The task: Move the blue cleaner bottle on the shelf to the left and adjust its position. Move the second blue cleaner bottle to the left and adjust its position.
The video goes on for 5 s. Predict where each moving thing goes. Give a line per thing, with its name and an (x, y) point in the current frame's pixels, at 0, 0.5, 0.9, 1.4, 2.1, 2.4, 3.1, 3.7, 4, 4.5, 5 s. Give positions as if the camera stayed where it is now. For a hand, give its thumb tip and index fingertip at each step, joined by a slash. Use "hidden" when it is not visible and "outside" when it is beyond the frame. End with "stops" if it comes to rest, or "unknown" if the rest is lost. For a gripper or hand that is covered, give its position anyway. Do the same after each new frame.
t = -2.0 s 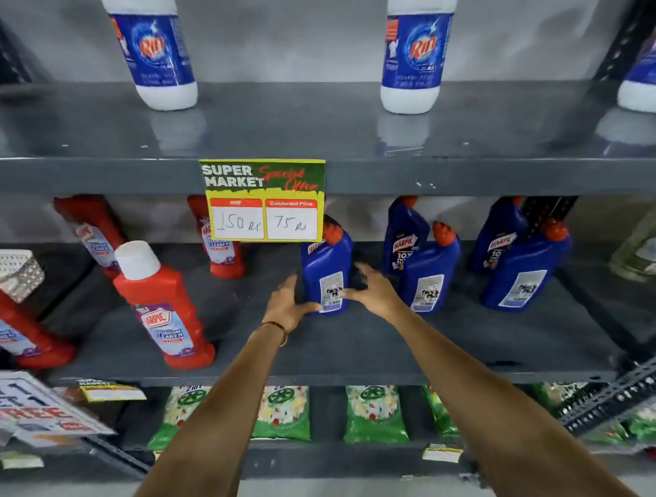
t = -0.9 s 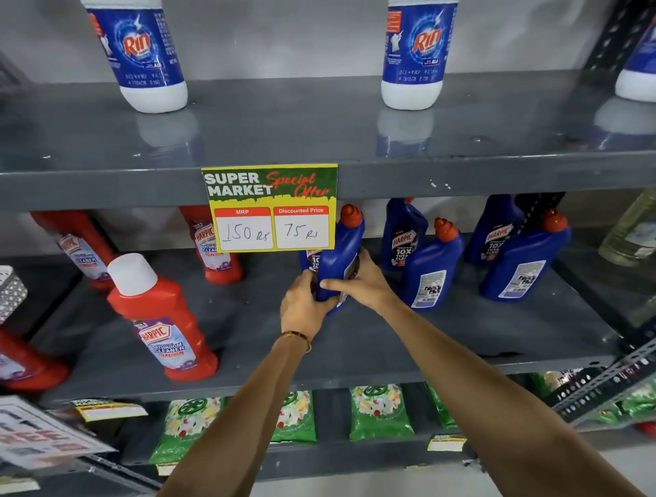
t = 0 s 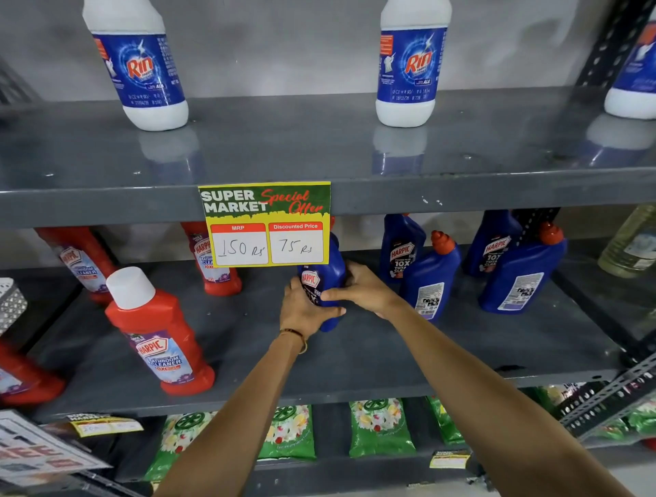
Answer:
blue Harpic cleaner bottle: (430, 280) (430, 280) (430, 280) (430, 280) (428, 280) (429, 279) (445, 276) (437, 268) (428, 273) (419, 280) (417, 281)
left hand: (347, 310)/(311, 281) (319, 319)/(305, 296) (312, 321)/(302, 301) (330, 339)/(315, 329) (422, 319)/(404, 289) (425, 314)/(407, 288) (434, 318)/(421, 293) (442, 304)/(416, 276) (420, 307)/(398, 284) (416, 313)/(395, 295) (417, 321)/(393, 314)
right hand: (322, 299)/(320, 271) (333, 296)/(332, 273) (332, 302)/(330, 278) (369, 316)/(379, 299) (437, 307)/(443, 283) (434, 303)/(438, 284) (433, 298)/(431, 262) (451, 287)/(441, 259) (448, 288)/(438, 262) (443, 284)/(434, 265) (459, 291)/(456, 278)

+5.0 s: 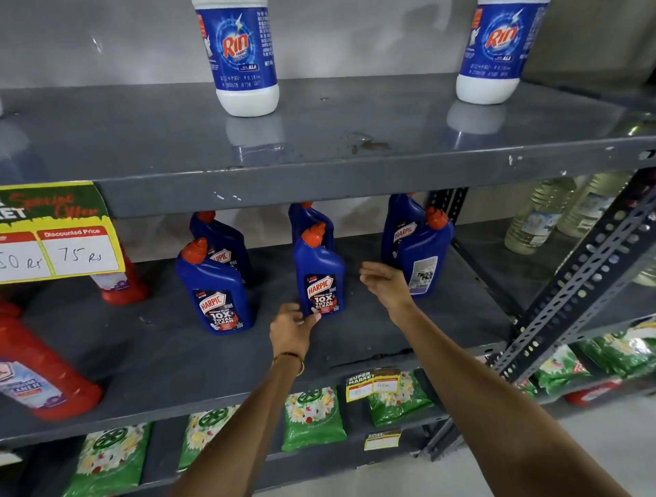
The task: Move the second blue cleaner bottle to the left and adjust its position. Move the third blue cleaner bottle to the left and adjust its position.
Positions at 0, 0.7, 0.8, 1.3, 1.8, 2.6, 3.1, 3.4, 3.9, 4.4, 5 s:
blue Harpic cleaner bottle: (423, 255) (420, 255) (420, 256) (424, 246) (438, 249) (428, 244) (426, 257) (426, 256) (421, 258) (426, 261) (449, 289)
left hand: (320, 314)/(300, 309) (417, 291)/(399, 270) (420, 289)/(400, 267) (433, 276)/(409, 261) (431, 287)/(412, 260) (442, 280)/(407, 265) (416, 286)/(403, 280) (419, 288)/(404, 281) (421, 294)/(407, 285) (424, 294)/(409, 289) (444, 324)/(425, 321)
right hand: (361, 281)/(362, 268) (432, 276)/(442, 263) (431, 279)/(430, 264) (439, 266)/(433, 252) (431, 262)/(427, 242) (448, 252)/(439, 234) (449, 265)/(437, 249) (446, 277)/(435, 250) (431, 295)/(435, 275) (438, 292)/(434, 278) (461, 320)/(458, 306)

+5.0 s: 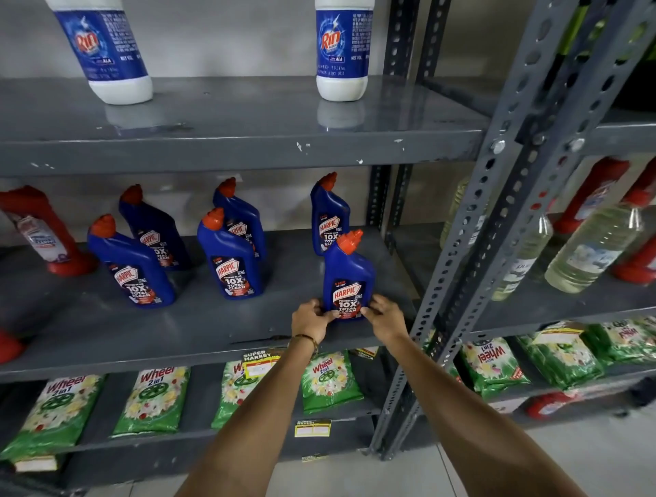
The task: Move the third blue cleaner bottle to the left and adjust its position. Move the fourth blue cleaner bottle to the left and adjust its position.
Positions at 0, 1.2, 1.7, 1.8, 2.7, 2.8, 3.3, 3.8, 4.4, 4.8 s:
blue Harpic cleaner bottle: (230, 257) (230, 257) (230, 257) (230, 257) (230, 257) (230, 257) (231, 256) (229, 280) (228, 292) (229, 291)
left hand: (340, 312)/(327, 308) (337, 320)/(325, 314) (309, 320)/(306, 303) (303, 318)/(301, 303) (215, 303)/(209, 294) (217, 298)/(208, 285) (227, 293)/(224, 281) (219, 312)/(216, 304) (218, 326)/(215, 316) (218, 331)/(214, 316)
right hand: (361, 310)/(365, 297) (361, 318)/(363, 306) (373, 325)/(371, 308) (374, 325)/(373, 309) (255, 305)/(264, 291) (249, 296)/(266, 280) (246, 284)/(254, 269) (248, 309)/(258, 292) (247, 321)/(254, 304) (248, 328)/(255, 303)

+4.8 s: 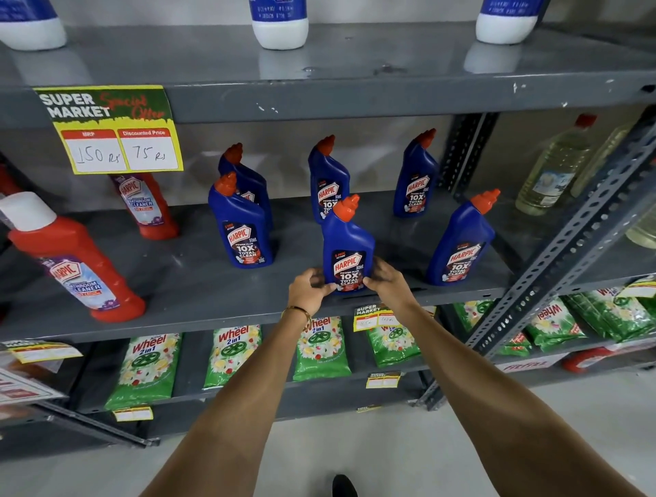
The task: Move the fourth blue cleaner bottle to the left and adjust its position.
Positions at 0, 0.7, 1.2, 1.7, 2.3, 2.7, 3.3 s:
blue Harpic cleaner bottle: (241, 225) (241, 225) (241, 225) (244, 224) (239, 249) (236, 260) (234, 261)
left hand: (337, 286)/(325, 273) (247, 295)/(239, 286) (228, 269)/(213, 260) (237, 265)/(230, 247) (225, 280)/(222, 274) (221, 290)/(217, 283) (221, 294)/(218, 285)
right hand: (363, 283)/(363, 260) (333, 311)/(339, 303) (262, 271)/(279, 256) (262, 258)/(271, 240) (262, 277)/(273, 263) (259, 288)/(270, 272) (253, 292)/(265, 276)

